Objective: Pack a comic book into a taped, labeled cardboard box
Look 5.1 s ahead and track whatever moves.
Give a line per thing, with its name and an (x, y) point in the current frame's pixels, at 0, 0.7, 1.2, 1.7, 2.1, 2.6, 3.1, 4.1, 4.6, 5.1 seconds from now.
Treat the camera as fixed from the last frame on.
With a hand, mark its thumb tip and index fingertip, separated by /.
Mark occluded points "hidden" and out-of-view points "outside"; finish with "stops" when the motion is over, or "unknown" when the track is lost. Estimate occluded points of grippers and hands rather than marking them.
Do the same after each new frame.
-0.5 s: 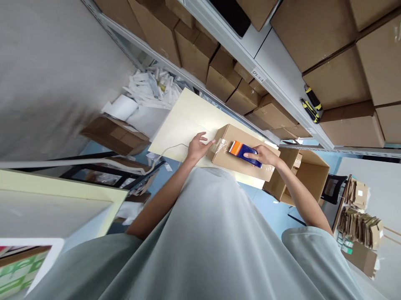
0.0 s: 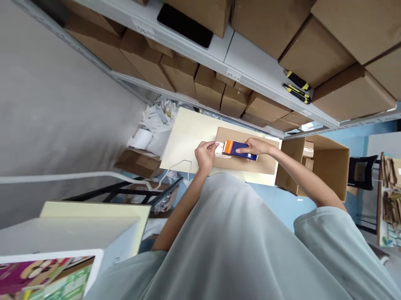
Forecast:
brown cardboard box: (246, 152) (246, 152) (246, 152) (247, 151) (249, 158) (249, 158) (246, 151) (248, 151) (233, 134) (224, 144)
orange and blue tape dispenser: (239, 150) (307, 160) (283, 159) (291, 151) (281, 102) (258, 65) (264, 65) stops
left hand: (217, 143)/(217, 142) (216, 143)/(213, 142) (215, 144)/(214, 142) (233, 142)/(225, 133) (282, 123)/(290, 113) (249, 109)/(255, 99) (225, 146)/(212, 134) (226, 143)/(221, 136) (206, 144)/(199, 137) (190, 156)/(191, 150)
right hand: (233, 154)/(245, 157) (307, 158)/(312, 161) (279, 162)/(286, 160) (289, 154)/(294, 154) (286, 114)/(284, 106) (264, 71)/(263, 67) (263, 142)/(272, 129) (279, 153)/(273, 149) (261, 156)/(261, 149) unknown

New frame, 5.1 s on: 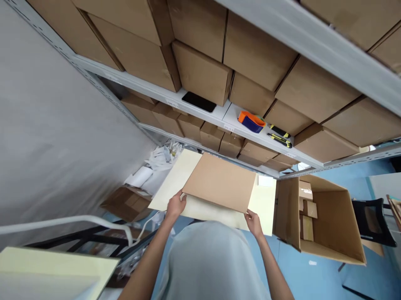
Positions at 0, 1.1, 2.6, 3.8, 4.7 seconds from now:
brown cardboard box: (220, 183) (213, 186) (215, 175) stops
orange and blue tape dispenser: (251, 122) (245, 124) (272, 210) (267, 204) (266, 205)
left hand: (185, 195)/(187, 189) (207, 191)/(218, 184) (267, 231)/(267, 223) (226, 210)/(224, 213) (225, 203)/(226, 203)

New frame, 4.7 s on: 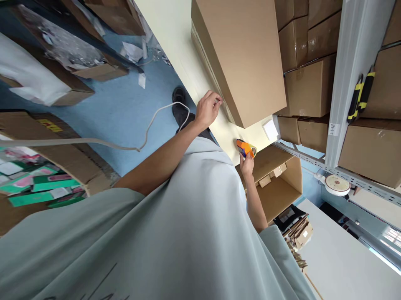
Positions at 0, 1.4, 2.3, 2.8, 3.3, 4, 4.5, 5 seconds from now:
brown cardboard box: (241, 57) (244, 81) (248, 89) (250, 93) (249, 93) (244, 92) (238, 86) (235, 85)
orange and blue tape dispenser: (245, 149) (227, 148) (255, 168) (264, 128) (252, 139) (224, 129) (220, 133) (270, 141)
left hand: (222, 101)/(222, 102) (230, 105)/(231, 71) unknown
right hand: (241, 153)/(246, 152) (228, 156)/(226, 150) (251, 171)/(252, 168) (263, 133)/(262, 133) (248, 145)/(247, 142) (222, 137)/(217, 129) (223, 142)/(220, 136) (265, 146)/(268, 147)

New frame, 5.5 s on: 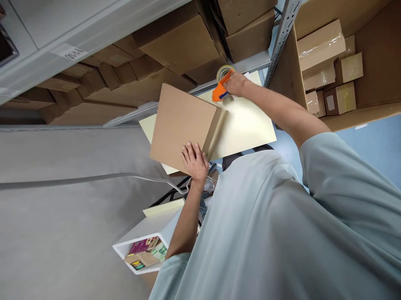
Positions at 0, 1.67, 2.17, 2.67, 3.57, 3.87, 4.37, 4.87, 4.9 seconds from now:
brown cardboard box: (187, 128) (182, 146) (183, 146) (172, 149) (155, 171) (156, 161) (180, 143) (182, 145) (183, 145)
orange and blue tape dispenser: hidden (248, 91) (231, 107) (204, 74) outside outside stops
left hand: (204, 153)/(196, 144) (217, 131)/(212, 120) (220, 133)/(216, 122) (221, 135)/(220, 124) (123, 98)/(50, 61) (186, 143)/(167, 135) (221, 141)/(212, 130) stops

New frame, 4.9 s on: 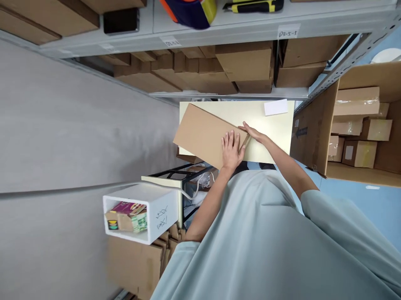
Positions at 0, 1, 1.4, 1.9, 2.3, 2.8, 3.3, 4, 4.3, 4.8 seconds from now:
brown cardboard box: (211, 137) (210, 137) (207, 134) (204, 123) (215, 126) (217, 120) (217, 128) (215, 124) (211, 121) (211, 121)
left hand: (244, 146)/(240, 134) (167, 133)/(181, 135) (170, 131)/(186, 133) (165, 124)/(177, 119) (171, 125)/(184, 123) (181, 134)/(187, 127) (178, 132)/(181, 121) (180, 127)/(175, 122) (200, 123)/(193, 117) (239, 115)/(237, 107)
right hand: (241, 119)/(237, 128) (239, 153)/(238, 149) (234, 161)/(232, 152) (230, 133)/(239, 127) (250, 134)/(250, 128) (243, 134)/(244, 128) (238, 129)/(244, 130) (265, 118)/(267, 114) (280, 113)/(278, 107) (286, 110)/(281, 110)

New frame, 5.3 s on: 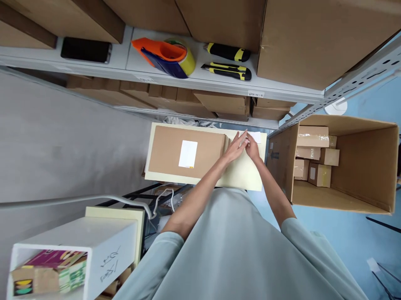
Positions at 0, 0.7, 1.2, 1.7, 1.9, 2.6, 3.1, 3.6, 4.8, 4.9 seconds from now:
white shipping label: (249, 137) (237, 138) (236, 137) (236, 137) (236, 138) (221, 167) (167, 188) (120, 172) (134, 169) (139, 167)
left hand: (246, 140)/(245, 132) (241, 142)/(235, 137) (240, 141)/(234, 134) (241, 142)/(236, 135) (240, 145)/(236, 137) (209, 169)/(212, 159) (156, 173)/(165, 171) (96, 193)/(122, 188) (112, 187)/(129, 184) (118, 185)/(133, 183)
right hand: (246, 141)/(246, 131) (243, 143)/(241, 133) (246, 142)/(243, 132) (245, 143)/(243, 132) (244, 143)/(243, 131) (243, 139)/(245, 136) (164, 194)/(183, 190) (114, 179)/(144, 176) (132, 175)/(155, 170) (136, 174)/(159, 168)

